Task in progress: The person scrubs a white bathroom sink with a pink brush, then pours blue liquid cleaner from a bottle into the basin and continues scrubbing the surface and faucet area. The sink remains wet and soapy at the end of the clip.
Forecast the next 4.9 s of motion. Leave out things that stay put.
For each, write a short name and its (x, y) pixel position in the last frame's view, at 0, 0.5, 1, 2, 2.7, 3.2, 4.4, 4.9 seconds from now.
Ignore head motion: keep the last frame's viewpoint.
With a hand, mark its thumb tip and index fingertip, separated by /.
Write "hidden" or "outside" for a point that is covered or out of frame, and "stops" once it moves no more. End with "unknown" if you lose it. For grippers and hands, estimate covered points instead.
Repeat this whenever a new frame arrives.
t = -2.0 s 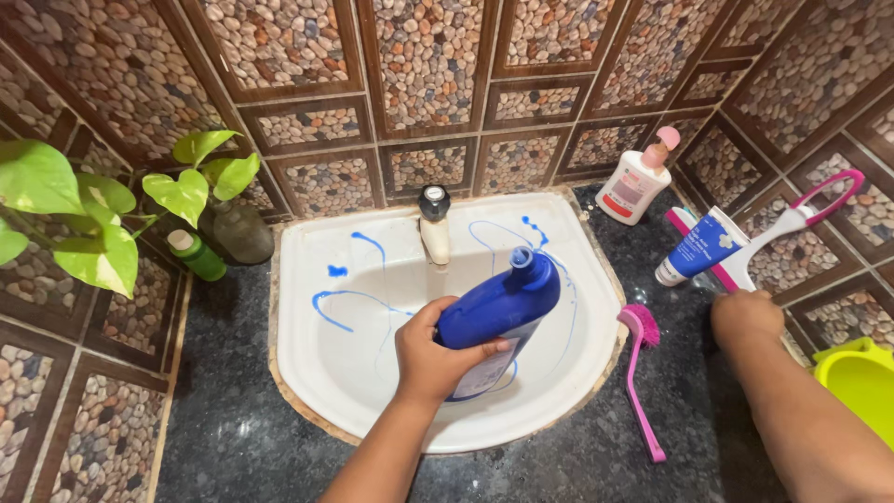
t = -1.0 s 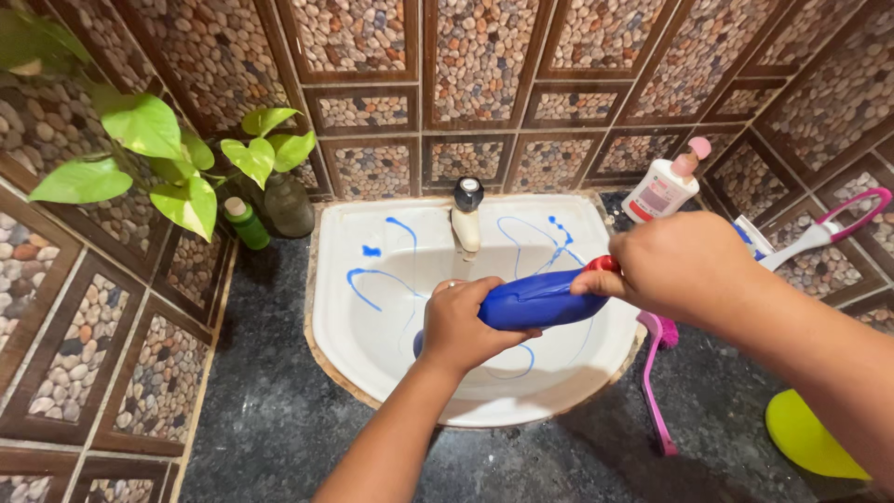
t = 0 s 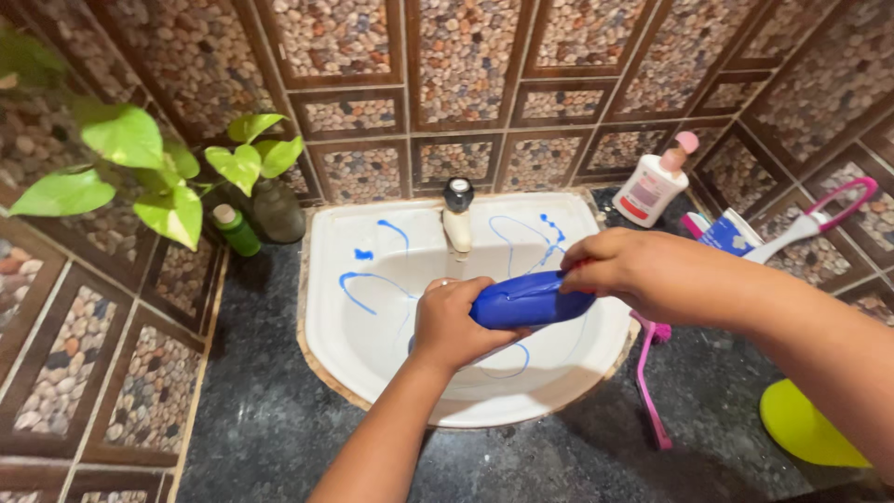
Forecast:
blue cleaner bottle: (500, 307) (502, 306) (494, 311) (811, 284) (767, 301) (754, 299) stops
red bottle cap: (580, 271) (584, 279) (586, 301) outside hidden hidden hidden hidden
pink scrub brush: (643, 372) (643, 372) (643, 372) (643, 372) (643, 372) (630, 328) (557, 212) (554, 218)
left hand: (524, 333)/(494, 289) (522, 333)/(496, 290) (516, 337)/(494, 298) (474, 332)/(450, 287) (427, 348)/(406, 315) (408, 340)/(383, 317) (401, 331)/(377, 318) (400, 330)/(376, 316)
right hand: (610, 298)/(560, 286) (576, 299)/(587, 273) (590, 322)/(575, 295) (878, 237)/(868, 210) (780, 272)/(801, 260) (626, 333)/(636, 333) (561, 223)/(556, 203) (559, 231)/(559, 224)

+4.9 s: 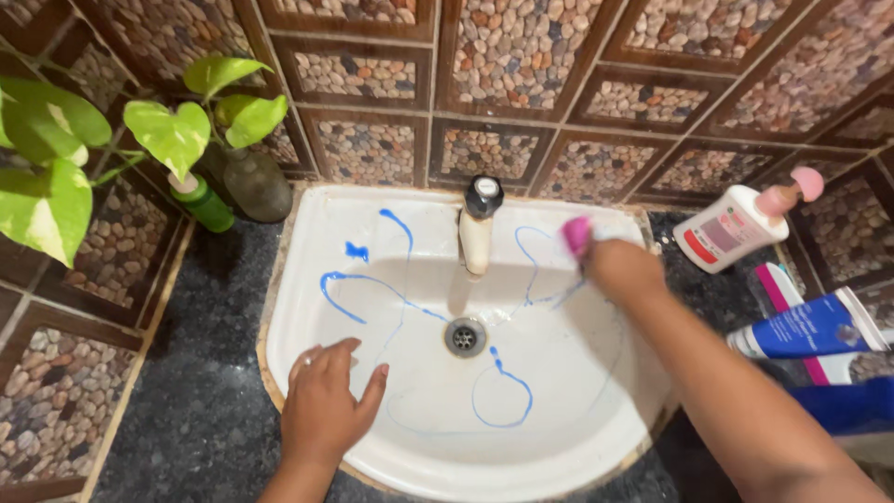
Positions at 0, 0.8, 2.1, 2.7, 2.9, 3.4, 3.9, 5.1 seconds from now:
pink scrub brush: (590, 249) (594, 237) (626, 246) (628, 264) (605, 271) (595, 244) (616, 235) (572, 232)
left hand: (383, 370)/(357, 348) (381, 374)/(357, 355) (367, 370)/(358, 349) (366, 374)/(358, 353) (365, 371)/(355, 352) (368, 368)/(356, 350) (375, 378)/(354, 350) (327, 291)/(318, 268)
right hand: (591, 262)/(592, 251) (586, 253)/(592, 257) (597, 266)/(600, 267) (626, 266)/(634, 271) (610, 273)/(613, 278) (602, 254)/(610, 255) (579, 254)/(587, 257) (553, 231)/(571, 258)

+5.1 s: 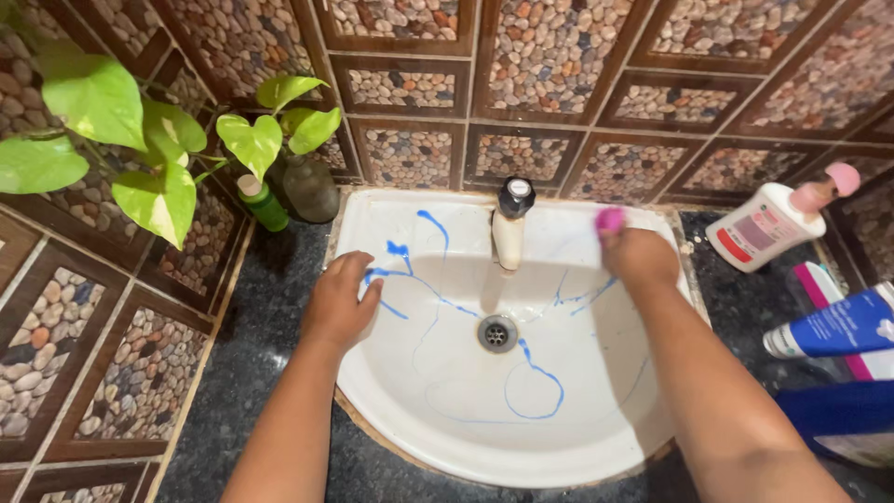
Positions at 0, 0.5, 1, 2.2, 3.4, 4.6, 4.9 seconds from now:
pink scrub brush: (615, 231) (555, 251) (586, 226) (624, 265) (661, 258) (673, 267) (602, 257)
right hand: (594, 231)/(612, 258) (554, 263)/(566, 250) (574, 228)/(597, 250) (624, 274)/(637, 261) (654, 257)/(669, 266) (628, 221)/(647, 237) (551, 230)/(567, 238)

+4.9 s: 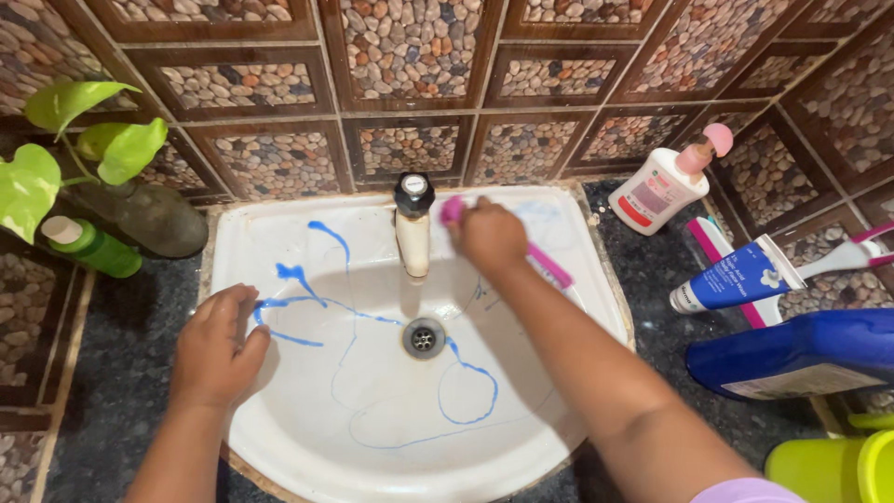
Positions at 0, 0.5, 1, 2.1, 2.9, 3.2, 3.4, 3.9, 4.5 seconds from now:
pink scrub brush: (508, 245) (501, 252) (560, 261) (594, 299) (595, 295) (568, 392) (611, 308) (611, 343) (588, 350)
right hand: (454, 225)/(472, 230) (450, 223)/(465, 236) (514, 229)/(528, 232) (535, 287)/(542, 270) (535, 299)/(545, 293) (520, 404)/(545, 405) (552, 328)/(556, 320) (517, 398)/(559, 403) (522, 384)/(546, 380)

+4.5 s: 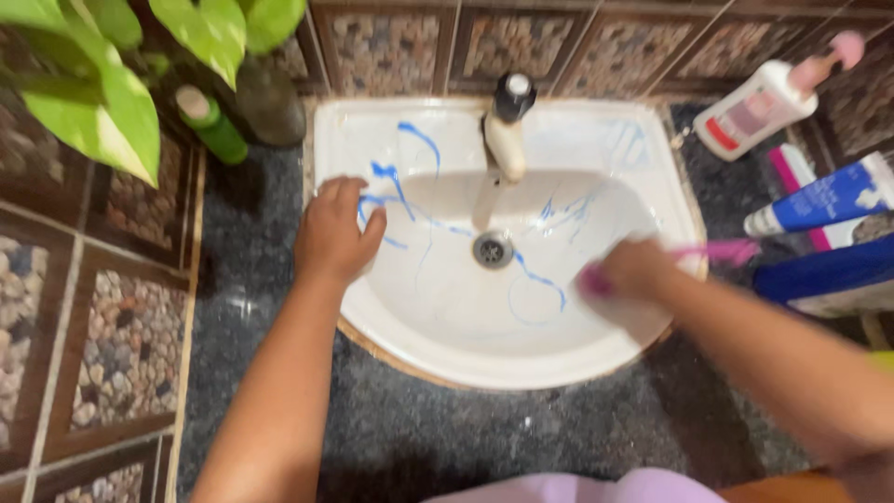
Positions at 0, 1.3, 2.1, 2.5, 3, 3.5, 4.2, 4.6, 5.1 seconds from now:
pink scrub brush: (668, 260) (663, 256) (540, 301) (645, 273) (607, 287) (543, 303) (610, 232) (592, 280) (608, 255)
left hand: (379, 210)/(365, 186) (376, 190)/(356, 171) (372, 191)/(354, 173) (370, 205)/(351, 186) (378, 205)/(359, 187) (385, 208)/(368, 189) (384, 205)/(365, 185) stops
right hand: (595, 289)/(618, 288) (587, 263)/(603, 264) (530, 310)/(541, 312) (573, 280)/(582, 290) (546, 311)/(550, 303) (501, 330)/(496, 312) (546, 241)/(558, 238) (558, 325)/(549, 309) (570, 291)/(561, 276)

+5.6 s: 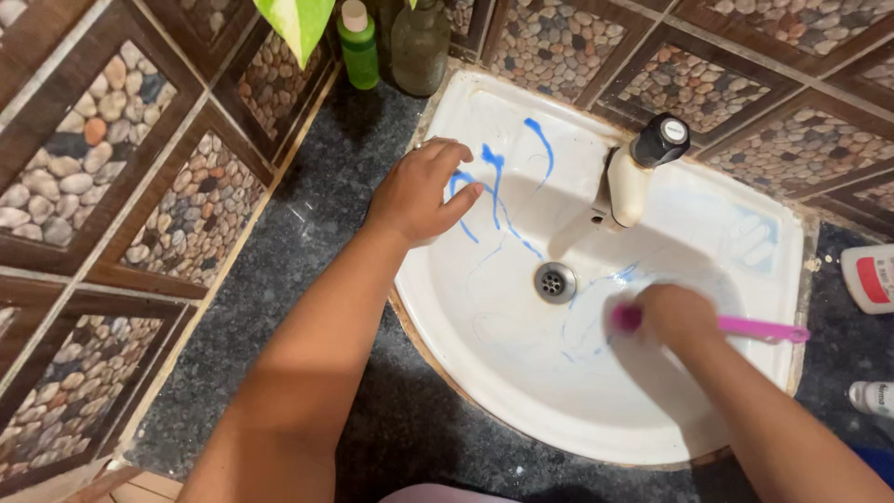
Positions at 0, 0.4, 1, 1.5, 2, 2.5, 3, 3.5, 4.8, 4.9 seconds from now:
pink scrub brush: (707, 323) (693, 315) (584, 283) (535, 198) (585, 132) (502, 142) (582, 178) (674, 196) (656, 203) (663, 189)
left hand: (478, 188)/(466, 162) (476, 184)/(466, 154) (471, 184)/(466, 152) (462, 184)/(464, 140) (465, 183)/(462, 137) (462, 178)/(458, 135) stops
right hand: (643, 339)/(636, 320) (626, 324)/(625, 302) (578, 294)/(583, 295) (532, 174)/(534, 147) (533, 147)/(544, 151) (504, 144)/(520, 159) (586, 199)/(580, 185) (678, 207)/(673, 193) (656, 221)/(662, 207) (659, 202)/(668, 192)

